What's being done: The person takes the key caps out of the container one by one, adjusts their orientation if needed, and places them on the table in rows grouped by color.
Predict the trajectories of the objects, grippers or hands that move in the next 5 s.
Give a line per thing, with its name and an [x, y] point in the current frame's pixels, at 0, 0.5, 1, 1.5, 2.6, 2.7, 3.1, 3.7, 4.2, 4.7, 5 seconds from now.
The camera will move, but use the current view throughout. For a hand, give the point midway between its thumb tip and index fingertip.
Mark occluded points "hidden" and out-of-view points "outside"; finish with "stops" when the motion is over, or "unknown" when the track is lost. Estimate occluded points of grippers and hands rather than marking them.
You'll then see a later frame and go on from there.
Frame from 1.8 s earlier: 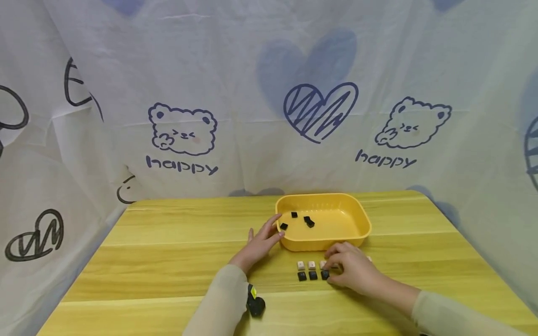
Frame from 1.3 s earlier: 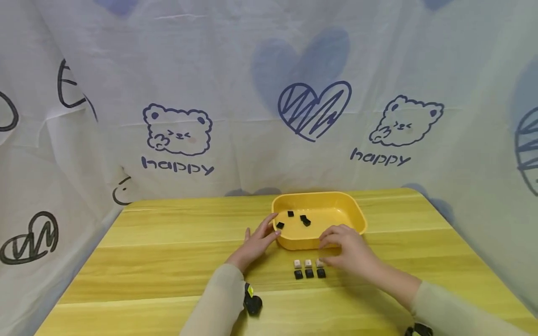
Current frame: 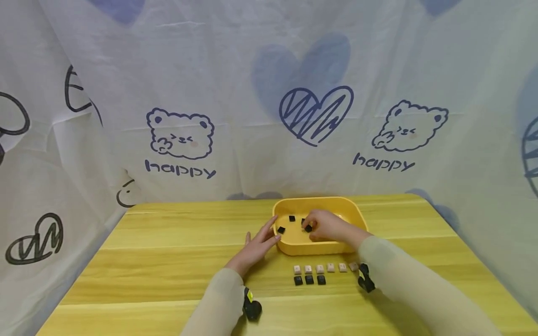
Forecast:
black key cap: [308, 229] [313, 233] [318, 225] [330, 231] [335, 272] [334, 273] [332, 276] stops
right hand: [303, 230] [306, 232] [312, 224] [321, 231] [331, 269] [329, 270] [327, 273] [327, 272] [316, 249] [292, 228] [285, 226]

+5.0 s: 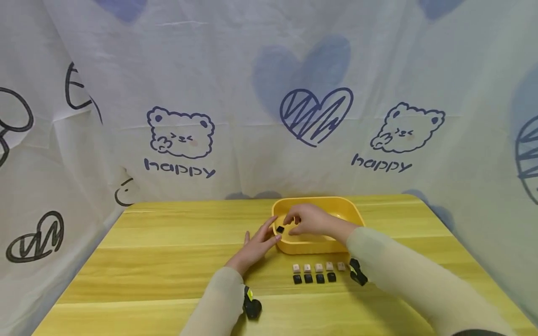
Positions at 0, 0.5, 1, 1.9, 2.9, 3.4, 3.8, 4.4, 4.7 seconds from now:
black key cap: [281, 230] [281, 230] [285, 233] [308, 224] [349, 249] [350, 270] [348, 272] [346, 273] [344, 275]
right hand: [284, 226] [280, 228] [282, 233] [304, 224] [339, 249] [343, 266] [343, 268] [340, 270] [338, 270]

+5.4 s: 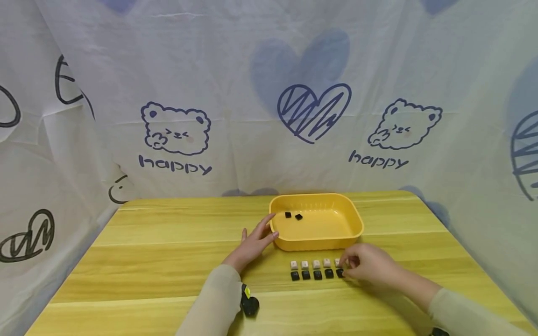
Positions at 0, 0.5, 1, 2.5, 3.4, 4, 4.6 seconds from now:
black key cap: [298, 217] [298, 217] [298, 217] [318, 224] [346, 245] [354, 266] [352, 271]
right hand: [335, 264] [319, 233] [299, 217] [310, 223] [342, 242] [348, 262] [346, 266]

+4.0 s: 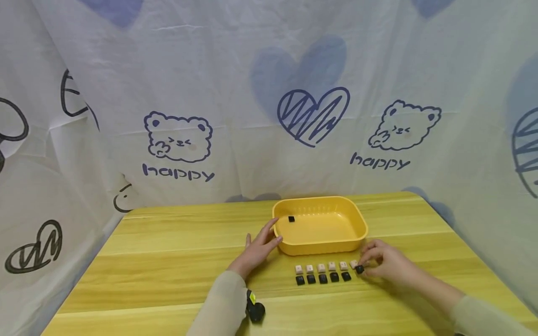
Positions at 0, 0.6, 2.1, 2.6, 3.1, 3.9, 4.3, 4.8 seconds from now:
black key cap: [292, 218] [292, 218] [292, 218] [292, 218] [292, 218] [299, 231] [309, 228] [330, 227]
right hand: [353, 265] [352, 269] [311, 227] [294, 219] [286, 218] [294, 231] [304, 229] [325, 229]

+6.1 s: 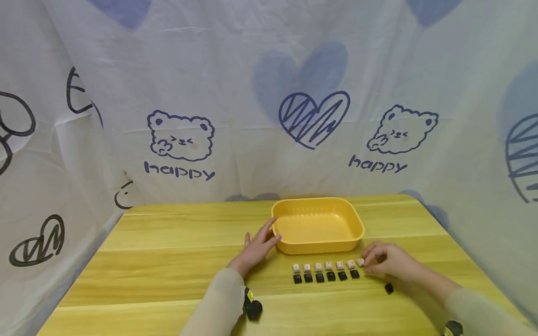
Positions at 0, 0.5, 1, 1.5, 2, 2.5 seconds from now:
black key cap: [389, 288] [389, 288] [392, 290] [395, 292] [368, 268] [364, 274]
right hand: [358, 263] [382, 285] [401, 303] [383, 287] [361, 264] [356, 268]

